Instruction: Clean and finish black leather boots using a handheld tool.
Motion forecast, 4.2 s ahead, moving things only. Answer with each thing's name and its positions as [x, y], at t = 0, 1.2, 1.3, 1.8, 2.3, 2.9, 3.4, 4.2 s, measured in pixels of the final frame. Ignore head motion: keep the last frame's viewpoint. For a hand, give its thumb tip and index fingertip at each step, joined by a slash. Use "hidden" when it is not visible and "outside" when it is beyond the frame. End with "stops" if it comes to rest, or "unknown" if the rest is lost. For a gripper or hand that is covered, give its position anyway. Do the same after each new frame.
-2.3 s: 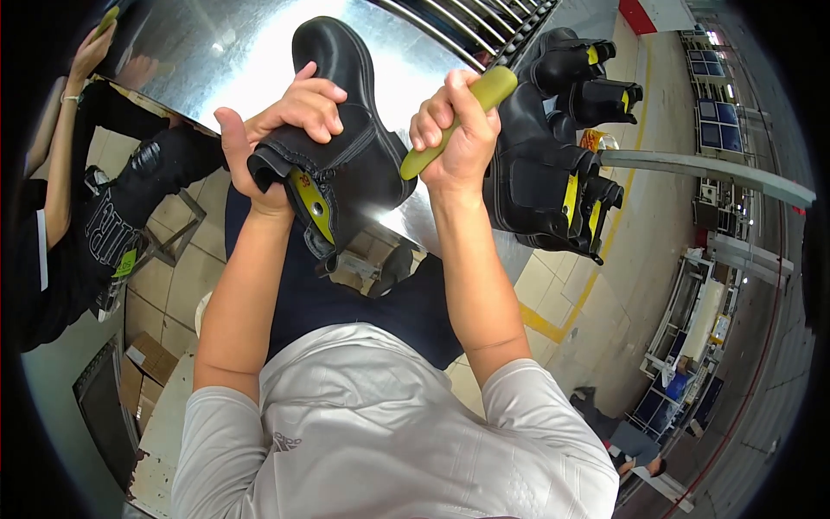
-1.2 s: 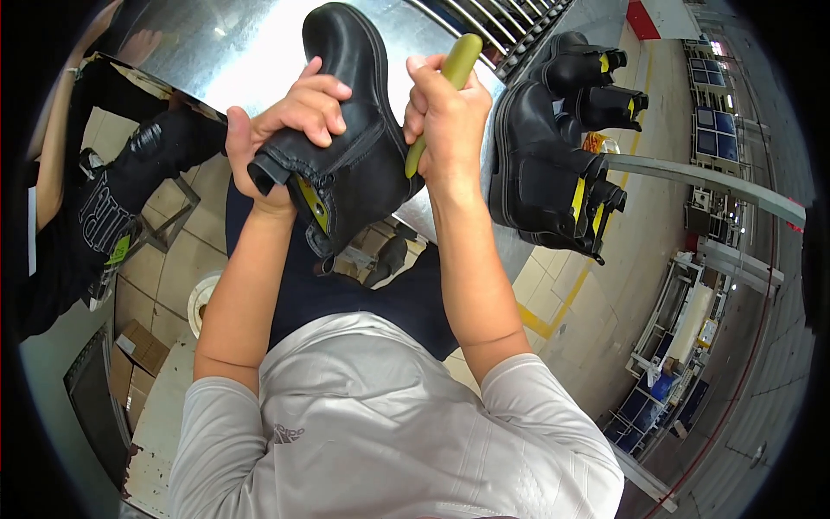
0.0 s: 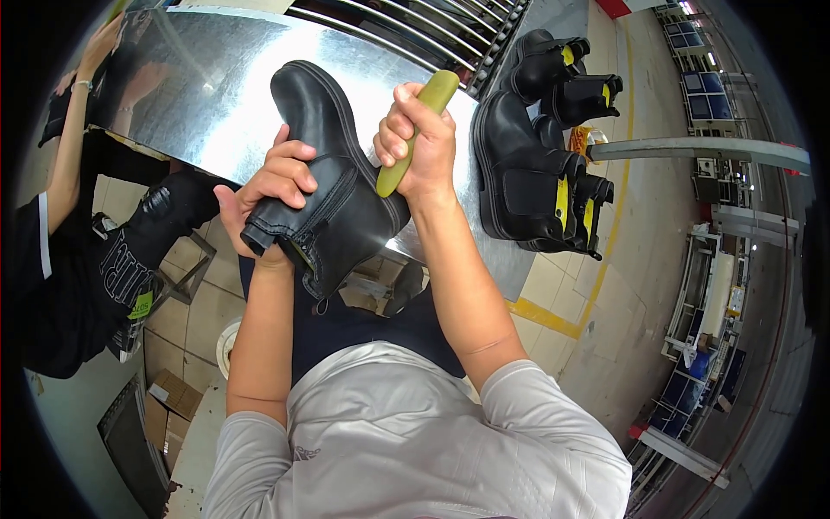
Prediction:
black leather ankle boot: [332, 175] [327, 177] [327, 177] [330, 174] [332, 189] [355, 194] [333, 206] [310, 217]
olive-green tapered hand tool: [416, 132] [379, 54] [374, 40] [367, 26] [398, 51] [426, 110] [432, 113] [387, 109]
left hand: [213, 191]/[300, 204] [229, 179]/[309, 205] [231, 178]/[309, 206] [270, 72]/[301, 64] [294, 62]/[311, 63] [347, 87]/[353, 83] [340, 83]/[340, 75] [311, 73]/[332, 87]
right hand: [405, 89]/[403, 95] [360, 14]/[371, 26] [352, 0]/[364, 13] outside/[349, 0] [420, 3]/[385, 26] [428, 71]/[404, 88] [441, 76]/[417, 84] [382, 64]/[377, 74]

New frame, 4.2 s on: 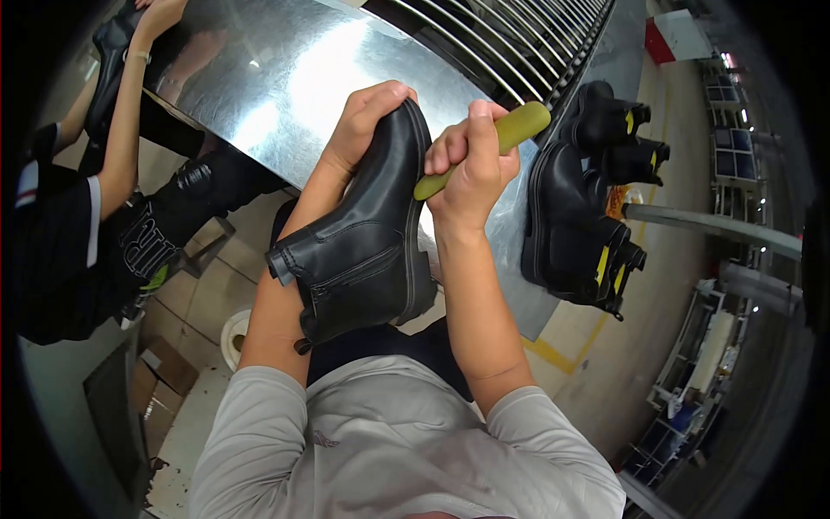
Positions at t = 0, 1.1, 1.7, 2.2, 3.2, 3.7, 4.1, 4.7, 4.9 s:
black leather ankle boot: [372, 234] [387, 230] [392, 228] [393, 229] [380, 218] [375, 177] [368, 226] [426, 250] [442, 232]
olive-green tapered hand tool: [481, 149] [484, 79] [478, 96] [449, 60] [511, 172] [510, 221] [499, 214] [494, 219] [509, 218]
left hand: [401, 86]/[417, 105] [407, 90]/[422, 109] [398, 86]/[421, 108] [402, 88]/[422, 105] [392, 78]/[414, 103] [329, 76]/[324, 96] [292, 258]/[293, 253] [434, 286]/[412, 241] [445, 252]/[431, 225]
right hand: [488, 103]/[476, 111] [476, 34]/[475, 51] [473, 52]/[471, 65] [427, 25]/[438, 42] [504, 139]/[500, 145] [512, 197]/[507, 183] [492, 195]/[489, 177] [483, 204]/[479, 180] [505, 198]/[496, 176]

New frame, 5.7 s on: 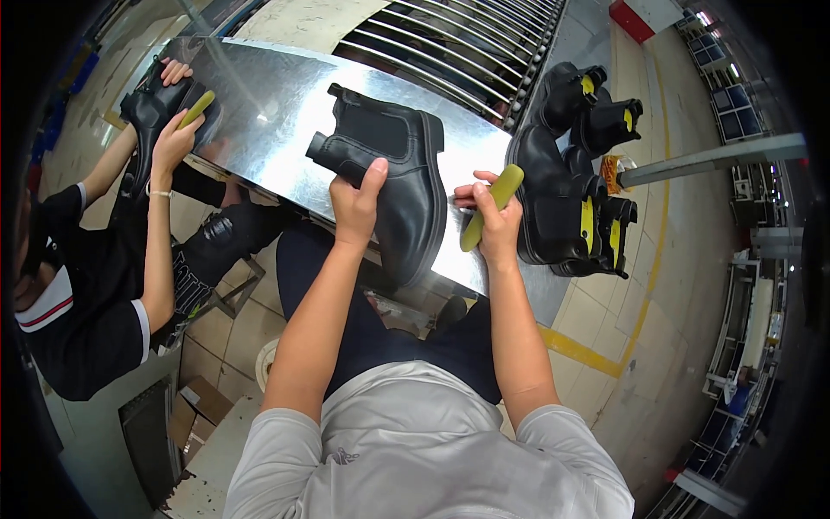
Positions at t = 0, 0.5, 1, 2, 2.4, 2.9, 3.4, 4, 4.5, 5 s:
olive-green tapered hand tool: [490, 208] [484, 196] [507, 111] [480, 116] [482, 130] [472, 97] [488, 143] [495, 157] [478, 135] [504, 206]
left hand: [378, 161]/[382, 164] [385, 162]/[386, 163] [396, 164]/[395, 160] [395, 169]/[392, 167] [391, 171]/[391, 170] [388, 165]/[389, 174] [385, 166]/[388, 171] [398, 161]/[400, 167] [394, 158]/[390, 165] [394, 162]/[392, 160]
right hand: [479, 185]/[477, 174] [462, 178]/[470, 168] [510, 73]/[499, 74] [490, 86]/[465, 98] [488, 102]/[464, 116] [467, 70]/[455, 87] [487, 117]/[470, 131] [483, 137]/[475, 155] [462, 118]/[453, 139] [512, 181]/[485, 190]

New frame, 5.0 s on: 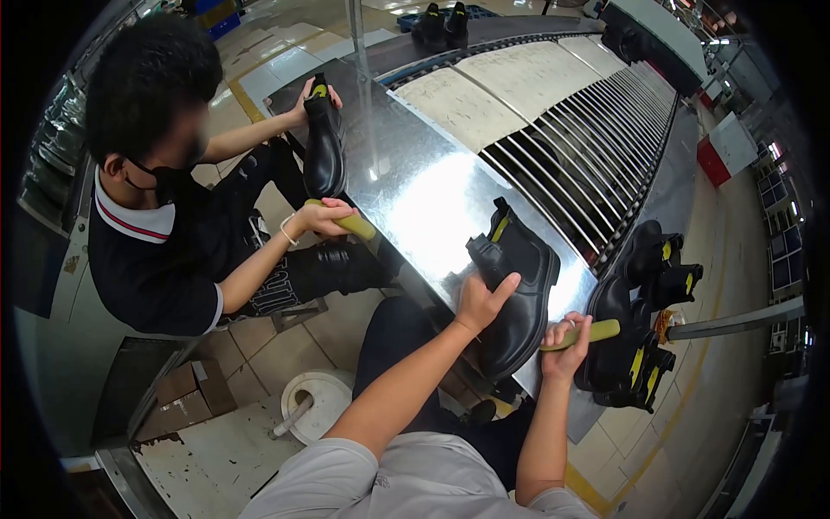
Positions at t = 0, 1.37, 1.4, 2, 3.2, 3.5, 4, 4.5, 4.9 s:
olive-green tapered hand tool: [580, 336] [565, 325] [569, 324] [568, 323] [565, 321] [568, 319] [563, 322] stops
right hand: [592, 318]/[570, 319] [557, 311]/[547, 310] [558, 312]/[548, 310] [554, 309]/[547, 307] [555, 309]/[553, 298] [556, 310]/[551, 302] [552, 314]/[546, 305] stops

